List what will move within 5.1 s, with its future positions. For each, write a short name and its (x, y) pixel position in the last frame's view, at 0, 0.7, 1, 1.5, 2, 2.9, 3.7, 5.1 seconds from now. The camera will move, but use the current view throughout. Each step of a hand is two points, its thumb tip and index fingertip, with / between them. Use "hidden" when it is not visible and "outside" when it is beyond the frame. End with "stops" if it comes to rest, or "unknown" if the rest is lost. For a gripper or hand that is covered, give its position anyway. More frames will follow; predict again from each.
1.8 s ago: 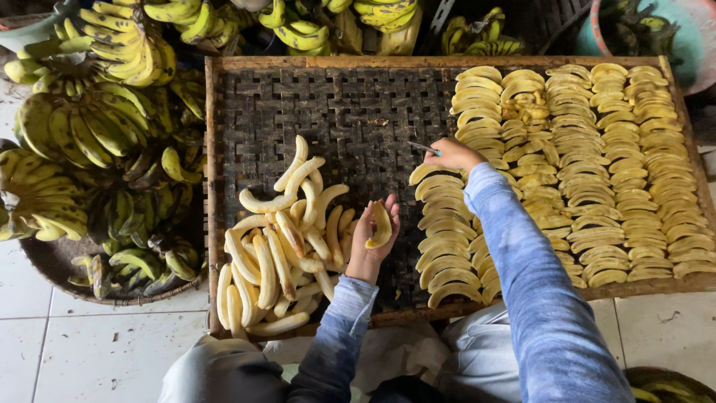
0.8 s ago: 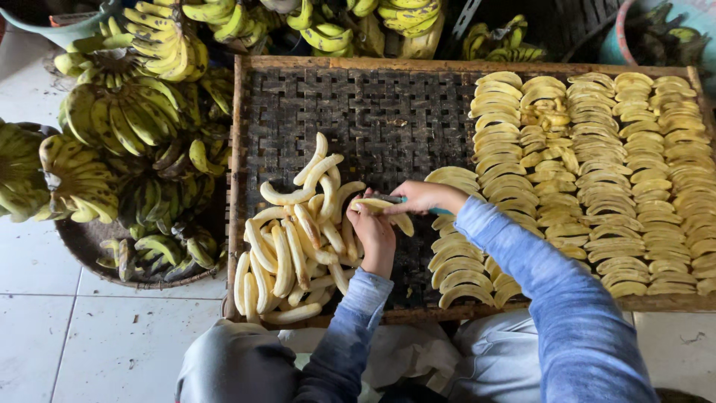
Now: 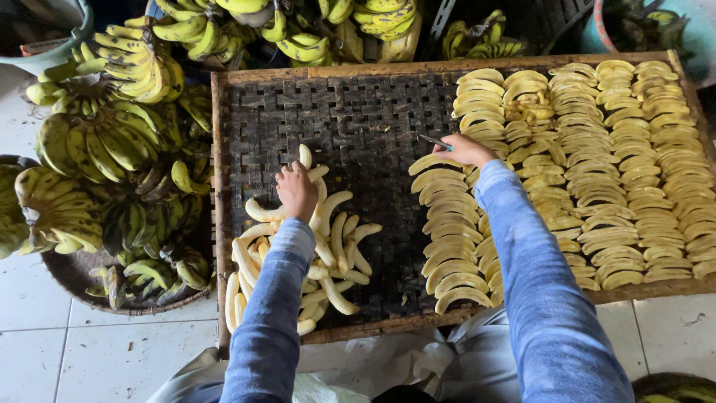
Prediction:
small knife with teal handle: (436, 142) (417, 132) (427, 232) (393, 283) hidden hidden (372, 222) (385, 188)
peeled banana: (312, 176) (320, 162) (277, 275) (276, 319) (300, 316) (364, 309) (357, 241) (345, 205)
left hand: (313, 176)/(299, 162) (318, 155)/(305, 130) (273, 210)/(252, 176) (254, 219)/(270, 196) (290, 214)/(307, 202) (355, 213)/(375, 209) (371, 197)/(387, 181) (326, 198)/(326, 189)
right hand: (414, 157)/(414, 152) (402, 140)/(400, 132) (411, 239)/(407, 202) (408, 288)/(391, 257) (406, 279)/(389, 249) (405, 240)/(393, 212) (387, 240)/(365, 221) (377, 198)/(369, 199)

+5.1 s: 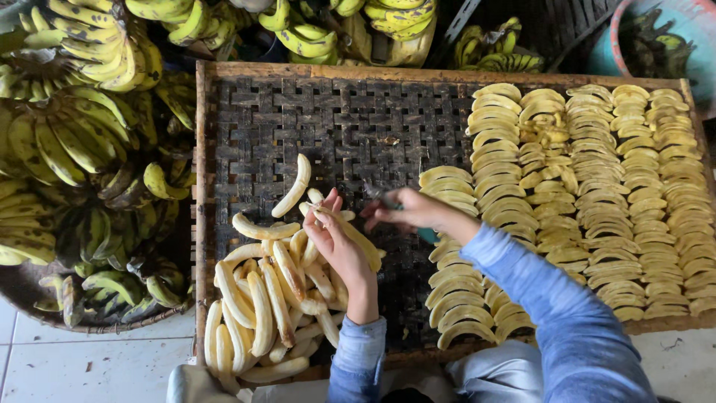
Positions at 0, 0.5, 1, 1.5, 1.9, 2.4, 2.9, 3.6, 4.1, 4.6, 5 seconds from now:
small knife with teal handle: (388, 205) (439, 150) (452, 142) (417, 151) (427, 201) (452, 269) (406, 368) hidden hidden hidden hidden
peeled banana: (352, 235) (423, 168) (444, 165) (442, 176) stops
curved peeled banana: (264, 231) (264, 231) (264, 231) (264, 231) (273, 223) (383, 381) outside outside outside outside outside
left hand: (324, 215)/(324, 203) (337, 217)/(323, 204) (215, 222)/(194, 221) (268, 216)/(259, 191) (285, 216)/(276, 196) (368, 274)/(338, 206) (252, 338)/(249, 305) (244, 384)/(253, 351) (274, 343)/(290, 318) (298, 311)/(313, 291) (328, 281)/(349, 268)
right hand: (379, 215)/(369, 215) (425, 163)/(421, 164) (429, 153)/(426, 150) (429, 165)/(420, 157) (430, 224)/(432, 207) (463, 273)/(437, 243) (417, 383)/(394, 338) (406, 394)/(394, 355) (411, 371)/(394, 346) (396, 351)/(379, 321) (399, 314)/(382, 291)

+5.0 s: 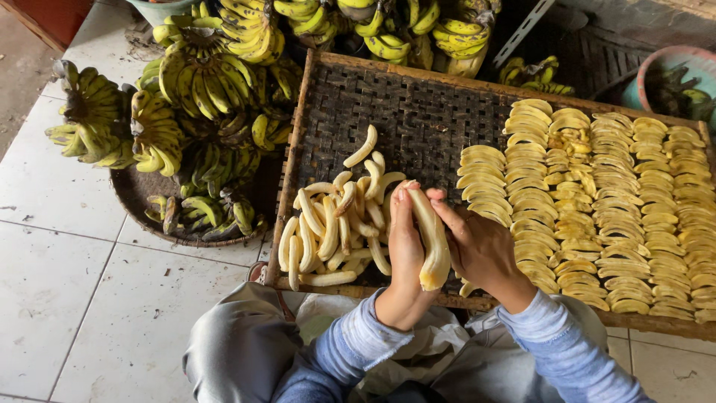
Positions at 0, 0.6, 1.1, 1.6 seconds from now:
curved peeled banana: (433, 235) (448, 235) (425, 248) (409, 223)
left hand: (401, 190)/(416, 185) (422, 196)/(442, 184) (417, 198)/(437, 187) (397, 201)/(411, 198)
right hand: (445, 231)/(439, 200) (448, 208)/(451, 177) (445, 251)/(435, 226) (467, 179)/(458, 171)

